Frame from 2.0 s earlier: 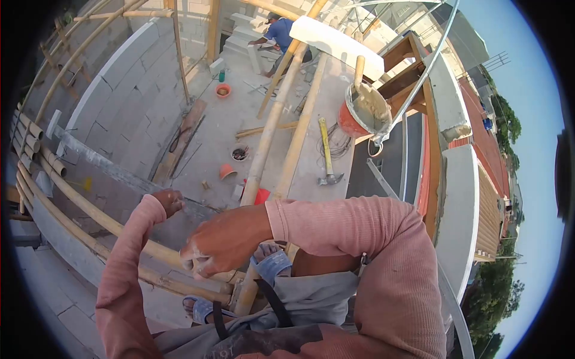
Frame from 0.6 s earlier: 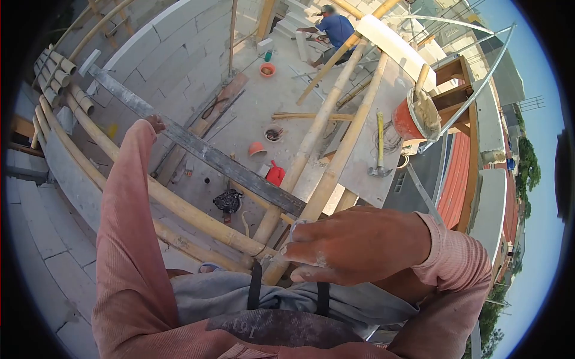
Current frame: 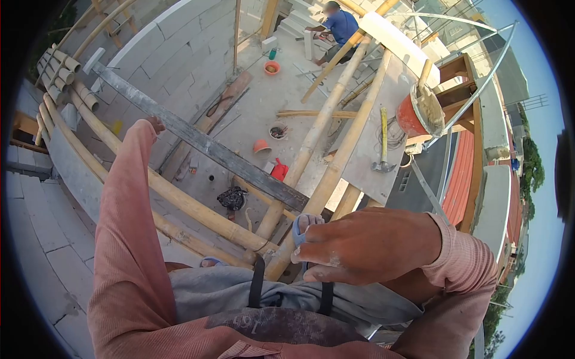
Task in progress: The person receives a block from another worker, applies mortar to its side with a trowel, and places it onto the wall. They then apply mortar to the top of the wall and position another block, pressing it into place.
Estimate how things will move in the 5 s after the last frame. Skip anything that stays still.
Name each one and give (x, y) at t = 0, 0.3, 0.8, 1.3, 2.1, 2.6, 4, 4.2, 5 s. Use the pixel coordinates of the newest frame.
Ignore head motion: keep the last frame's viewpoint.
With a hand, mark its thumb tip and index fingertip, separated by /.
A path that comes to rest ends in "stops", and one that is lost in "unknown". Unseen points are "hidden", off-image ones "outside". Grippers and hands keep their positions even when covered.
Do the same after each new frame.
left hand: (164, 128)/(159, 129) (167, 124)/(162, 126) (164, 121)/(160, 120) (156, 116)/(154, 118) stops

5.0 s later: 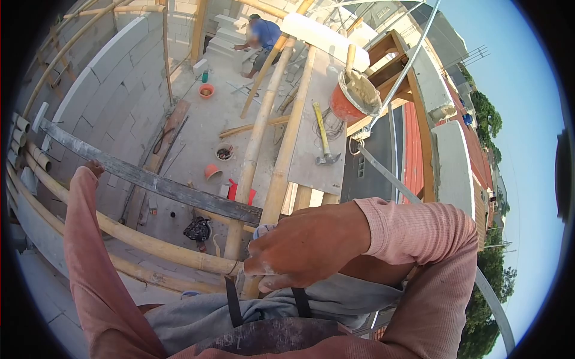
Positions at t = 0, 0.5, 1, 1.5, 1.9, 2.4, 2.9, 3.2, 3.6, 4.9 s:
left hand: (102, 169)/(100, 169) (103, 169)/(102, 170) (105, 170)/(102, 170) (104, 171)/(101, 173) (107, 135)/(108, 134) (120, 322)/(109, 302) unknown
right hand: (274, 289)/(256, 269) (274, 284)/(254, 266) (272, 284)/(257, 266) (268, 285)/(256, 266) (252, 225)/(242, 221) (243, 214)/(233, 211) (514, 277)/(495, 270) (459, 279)/(448, 276) (490, 165)/(476, 172) (471, 87)/(464, 95)

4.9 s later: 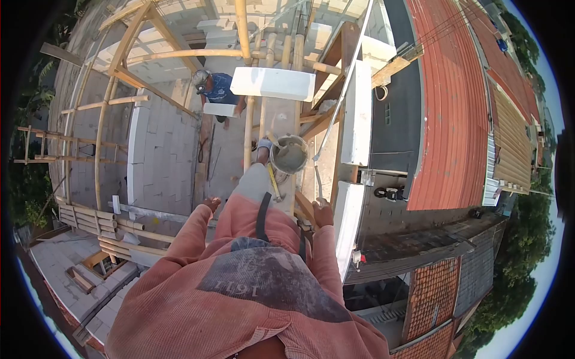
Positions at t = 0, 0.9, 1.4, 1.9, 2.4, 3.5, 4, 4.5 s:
white concrete block: (220, 109) (220, 109) (220, 109) (220, 109) (240, 121) (223, 120) (252, 101) (263, 100)
left hand: (219, 200)/(219, 200) (235, 125)/(227, 135) (235, 100)/(218, 101) (244, 108)/(225, 105) (253, 116)/(237, 105) (223, 114)/(208, 101) (252, 82)/(233, 77) (266, 86)/(245, 77)
right hand: (315, 201)/(319, 198) (340, 139)/(355, 142) (338, 131)/(352, 135) (340, 136)/(355, 141) stops

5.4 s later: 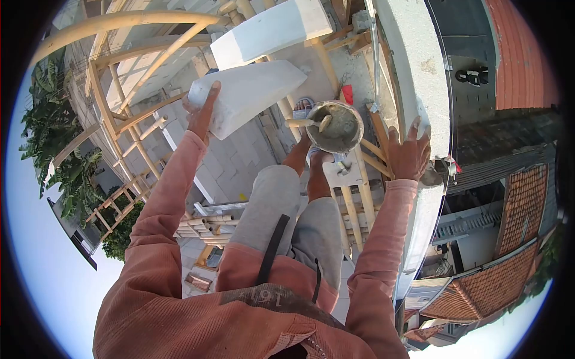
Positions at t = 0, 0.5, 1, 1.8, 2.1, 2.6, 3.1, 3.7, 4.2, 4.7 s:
white concrete block: (244, 94) (250, 102) (256, 103) (258, 104) (257, 104) (259, 105) (255, 104) (250, 109) stops
wooden-handled trowel: (308, 123) (308, 123) (312, 131) (351, 168) (351, 167) (350, 153) (348, 161) (302, 126) (285, 111) (285, 110)
left hand: (220, 87)/(194, 95) (219, 92)/(190, 83) (222, 98)/(197, 82) (214, 95)/(195, 82) (215, 94)/(194, 83) (215, 95)/(194, 81) (217, 93)/(193, 83) (207, 93)/(190, 104) (207, 100)/(189, 111) (208, 98)/(192, 110)
right hand: (394, 131)/(420, 118) (331, 140)/(332, 141) (308, 123)/(304, 125) (360, 194)/(364, 185) (353, 195)/(361, 187) (352, 171)/(353, 178) (348, 187)/(345, 190) (298, 151)/(305, 151) (293, 134)/(305, 131) (294, 139)/(307, 134)

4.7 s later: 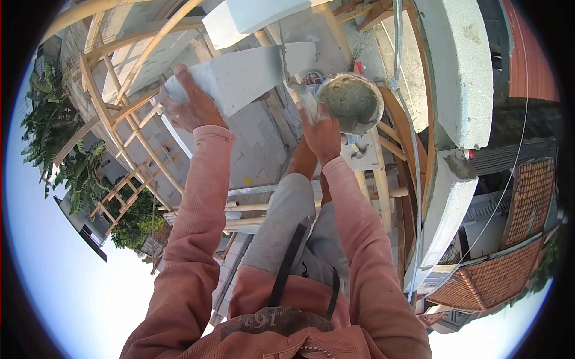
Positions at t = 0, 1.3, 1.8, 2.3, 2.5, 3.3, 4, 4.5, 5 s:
white concrete block: (240, 78) (241, 76) (242, 74) (233, 73) (238, 78) (253, 83) (168, 81) outside hidden
orange mortar bucket: (349, 103) (349, 103) (349, 103) (349, 103) (354, 101) (367, 113) (379, 122) (355, 111) (342, 98)
wooden-handled trowel: (289, 81) (284, 66) (354, 86) (317, 46) (332, 46) (403, 97) (412, 111) (400, 106) (389, 103)
left hand: (180, 68)/(168, 88) (181, 70)/(168, 88) (184, 72)/(165, 93) (173, 72)/(195, 82) (189, 69)/(208, 80) (234, 65)/(251, 79) (140, 61)/(168, 76) outside unknown
right hand: (302, 117)/(318, 111) (299, 105)/(314, 98) (341, 121)/(342, 121) (308, 70)/(312, 71) (316, 78)/(318, 79) (371, 136)/(375, 134) (379, 151)/(383, 148) (362, 131)/(368, 132) (346, 115)/(349, 119)

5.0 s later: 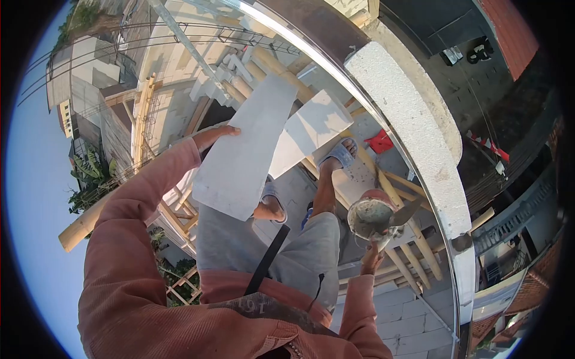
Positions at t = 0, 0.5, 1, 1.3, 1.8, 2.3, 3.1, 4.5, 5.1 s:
white concrete block: (244, 151) (255, 129) (253, 118) (251, 119) (249, 116) (251, 117) (252, 117) (248, 113) (248, 114)
orange mortar bucket: (372, 216) (361, 205) (355, 192) stops
wooden-handled trowel: (400, 220) (389, 219) (384, 211) (368, 244) (347, 220) (350, 219) (344, 188) (334, 206) (335, 206)
left hand: (241, 128)/(248, 137) (257, 113)/(256, 122) (251, 102)/(250, 112) (247, 102)/(248, 112) (242, 98)/(243, 110) (244, 100)/(245, 111) (246, 100)/(245, 109) (243, 96)/(241, 106) (247, 99)/(245, 109)
right hand: (373, 241)/(376, 238) (359, 231)/(360, 230) (359, 215)/(360, 215) (344, 243)/(346, 250) (337, 222)/(345, 225) (337, 212)/(345, 221) (332, 188)/(333, 193) (310, 210)/(315, 205) (313, 211)/(317, 209)

